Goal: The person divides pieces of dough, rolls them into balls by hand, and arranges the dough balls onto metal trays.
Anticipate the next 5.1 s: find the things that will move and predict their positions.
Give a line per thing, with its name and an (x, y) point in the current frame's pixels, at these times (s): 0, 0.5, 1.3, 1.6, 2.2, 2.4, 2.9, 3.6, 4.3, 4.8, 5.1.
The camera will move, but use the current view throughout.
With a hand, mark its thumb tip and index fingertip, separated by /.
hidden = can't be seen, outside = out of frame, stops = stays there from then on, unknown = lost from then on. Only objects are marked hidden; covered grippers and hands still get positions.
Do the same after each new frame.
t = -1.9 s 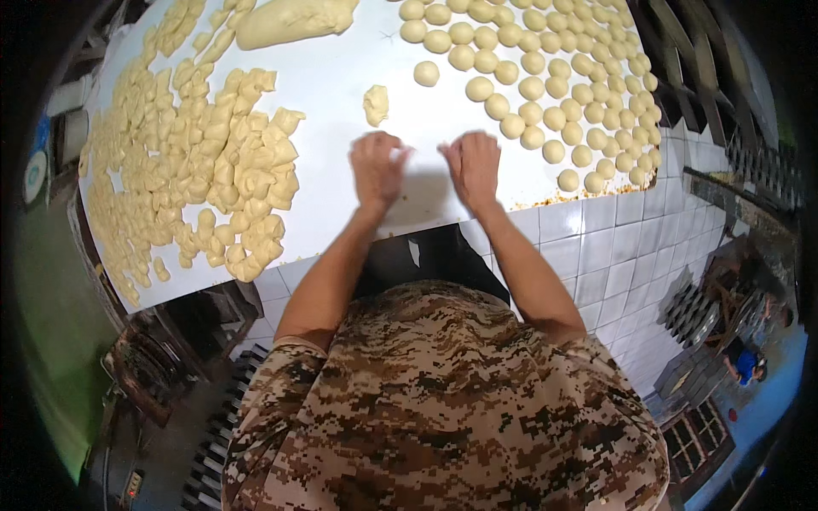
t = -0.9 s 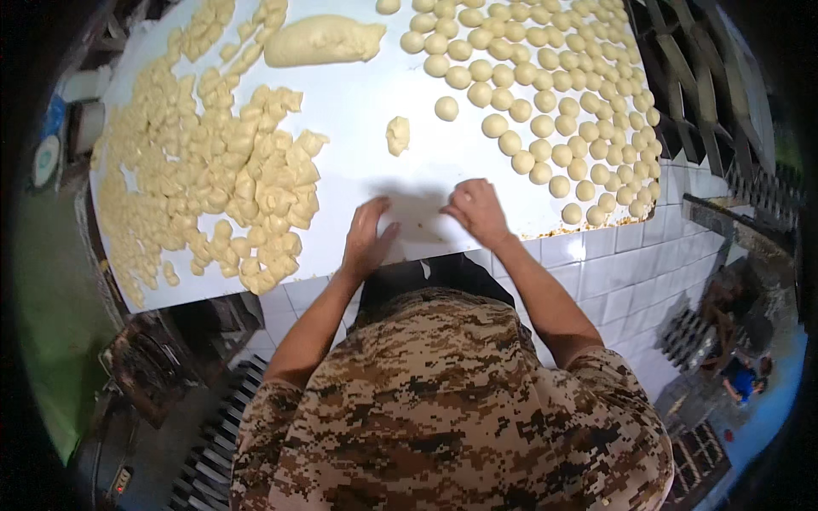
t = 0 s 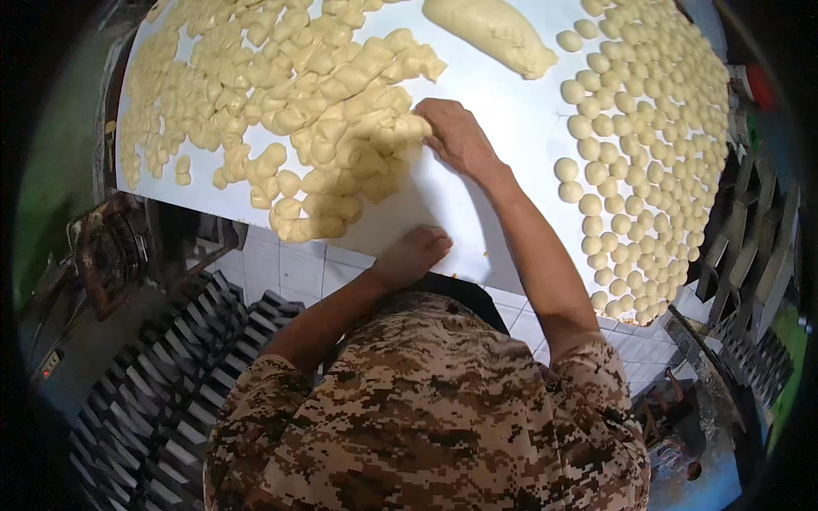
small dough piece: (423, 129) (556, 225) (517, 236) (537, 227) (532, 250) (531, 258) (531, 213) (527, 250) (541, 210) (532, 242) (570, 218)
round dough ball: hidden hidden hidden hidden hidden hidden (466, 203) (471, 227) (455, 221) (461, 195) (556, 136)
left hand: (441, 253)/(448, 241) (502, 226)/(502, 206) (489, 242)/(485, 235) (495, 219)/(493, 208) (460, 155)/(463, 139) (494, 38)/(487, 29) (489, 223)/(487, 212) (484, 228)/(485, 223) (472, 235)/(480, 205) (476, 205)/(476, 186) (557, 140)/(569, 127)
right hand: (433, 129)/(430, 108) (523, 220)/(539, 215) (496, 229)/(507, 233) (505, 222)/(523, 218) (503, 148)/(506, 147) (501, 258)/(513, 248) (502, 217)/(515, 212) (513, 243)/(523, 235) (508, 213)/(523, 202) (510, 242)/(518, 230) (554, 228)/(580, 222)

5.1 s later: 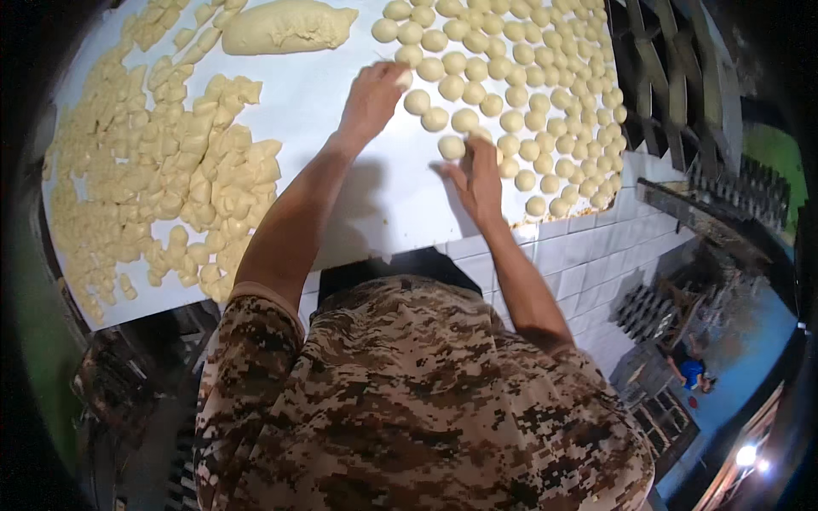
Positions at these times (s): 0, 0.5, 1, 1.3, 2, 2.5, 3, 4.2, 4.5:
round dough ball: (403, 79) (373, 162) (417, 157) (386, 162) (390, 70) (356, 89) stops
small dough lump: hidden hidden hidden hidden hidden hidden (331, 223) (593, 368) (332, 140)
soft dough piece: hidden hidden hidden hidden hidden (260, 219) (293, 219) (272, 206) (309, 199)
left hand: (401, 83)/(407, 64) (340, 219)/(320, 188) (343, 225)/(329, 203) (336, 219)/(323, 197) (341, 259)/(326, 245) (278, 224)/(254, 218) (276, 199)/(287, 182) (260, 195)/(277, 183) (314, 212)/(311, 194)
right hand: (443, 165)/(469, 145) (366, 171)/(366, 157) (408, 164)/(409, 149) (363, 181)/(368, 164) (367, 92)/(377, 63) (280, 196)/(283, 178) (342, 243)/(345, 241) (551, 257)/(531, 207) (362, 145)/(371, 121)

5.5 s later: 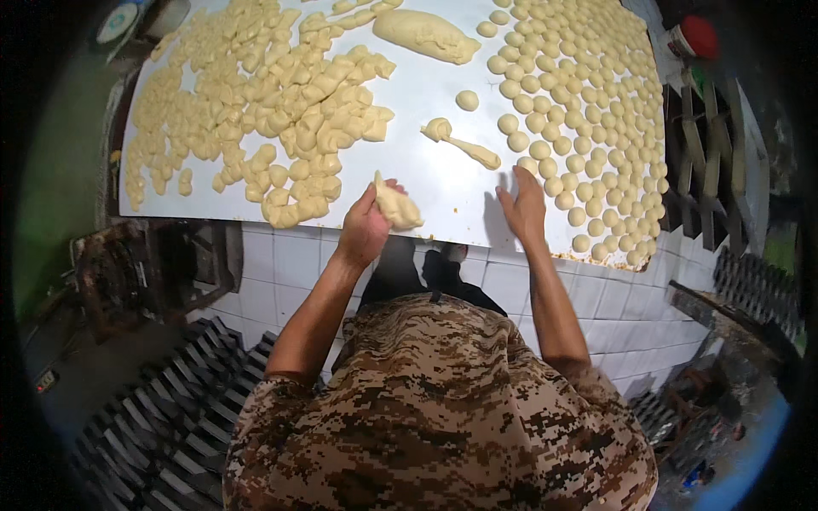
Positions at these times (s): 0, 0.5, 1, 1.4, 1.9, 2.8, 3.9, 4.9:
soft dough piece: (397, 207) (453, 149) (392, 204) (398, 217) (428, 172) (406, 164) (474, 200) (477, 208)
soft dough piece: hidden (476, 164) (533, 212) (473, 234) (498, 189) (504, 196) (490, 98) (490, 98)
left hand: (374, 185)/(394, 182) (450, 159)/(458, 141) (393, 218)/(391, 198) (420, 220)/(419, 211) (445, 191)/(440, 185) (429, 173)/(423, 170) (479, 217)/(480, 185) (387, 285)/(385, 267)
right hand: (505, 185)/(518, 166) (471, 180)/(474, 161) (544, 221)/(539, 204) (449, 234)/(462, 228) (461, 187)/(479, 190) (474, 201)/(487, 193) (494, 167)/(495, 167) (461, 212)/(471, 206)

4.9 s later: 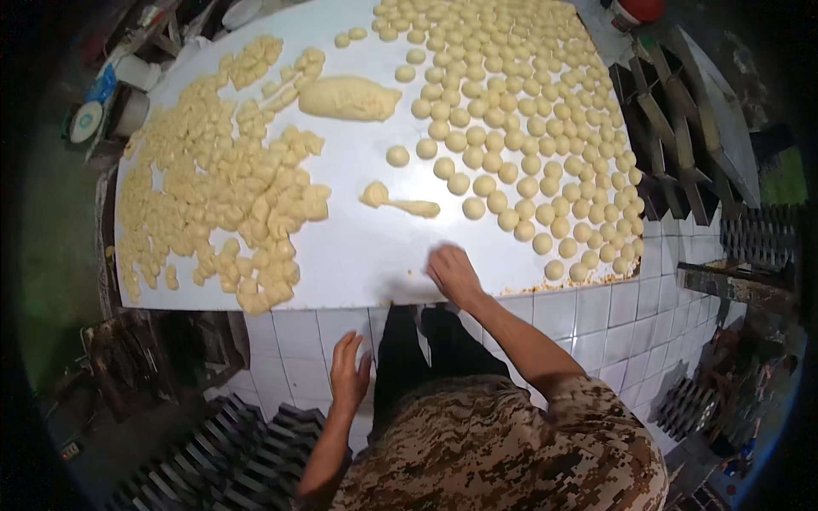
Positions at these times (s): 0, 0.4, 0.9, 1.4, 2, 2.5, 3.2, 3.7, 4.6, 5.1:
small dough lump: (374, 194) (374, 194) (374, 194) (373, 197) (336, 254) (399, 269) (386, 286) (363, 252) (429, 256) hidden
elongated dough piece: (418, 208) (418, 208) (418, 208) (418, 208) (474, 263) (444, 255) (445, 269) (440, 208) hidden hidden
soft dough piece: (444, 262) (439, 265) (434, 279) (439, 188) (418, 170) stops
left hand: (365, 354)/(359, 338) (354, 373)/(347, 360) (361, 337)/(358, 323) (389, 211)/(393, 185) (361, 274)/(352, 249) (414, 272)/(410, 265) (405, 288)/(400, 281) (387, 258)/(380, 247) (366, 292)/(355, 267) (382, 276)/(376, 255)
right hand: (427, 270)/(435, 262) (424, 268)/(420, 255) (425, 282)/(417, 262) (426, 195)/(433, 173) (466, 278)/(467, 266) (426, 257)/(430, 258) (425, 278)/(436, 273) (437, 210)/(444, 203) (412, 267)/(420, 258) (398, 141)/(405, 137)

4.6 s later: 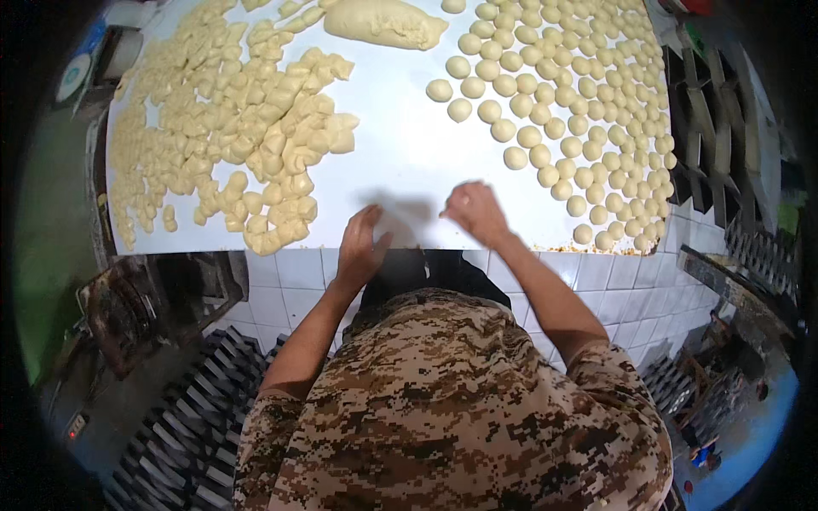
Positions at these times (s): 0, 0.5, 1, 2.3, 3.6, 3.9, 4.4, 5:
round dough ball: hidden (392, 208) (485, 204) (477, 134) stops
left hand: (389, 233)/(380, 205) (409, 217)/(404, 194) (401, 210)/(399, 190) (415, 218)/(408, 201) (445, 221)/(440, 211) (437, 172)/(429, 170) (410, 214)/(410, 205) (430, 206)/(424, 185)
right hand: (442, 210)/(451, 202) (447, 75)/(455, 72) (462, 220)/(472, 205) (468, 144)/(472, 127) (447, 205)/(459, 194) (451, 178)/(468, 171) (467, 240)/(477, 233) (413, 24)/(415, 17)

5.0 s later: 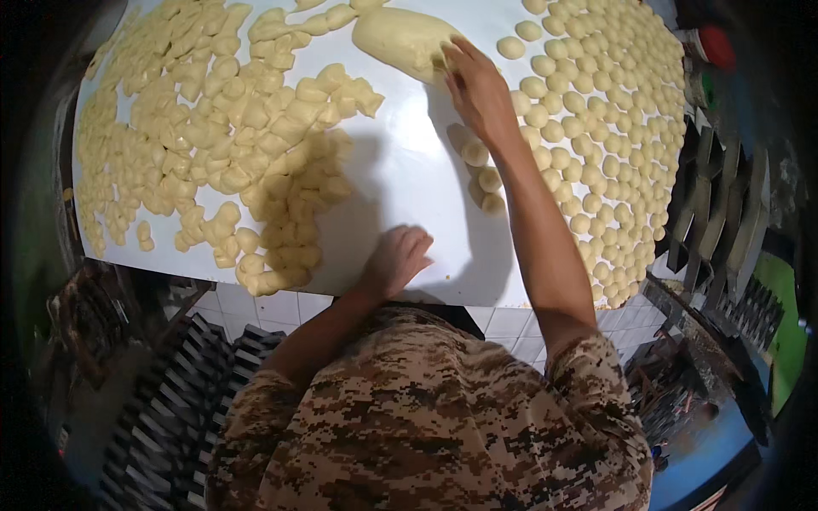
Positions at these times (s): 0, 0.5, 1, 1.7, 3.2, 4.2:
cut dough chunk: hidden hidden hidden hidden (325, 250) (392, 265)
left hand: (429, 259)/(426, 239) (416, 98)/(410, 97) (458, 259)/(448, 246) (446, 265)/(440, 261) (315, 278)/(304, 266) (305, 268)/(285, 253)
right hand: (447, 66)/(450, 56) (454, 284)/(463, 277) (459, 240)/(470, 239) (466, 276)/(475, 267) (333, 261)/(337, 245) (386, 275)/(375, 256)

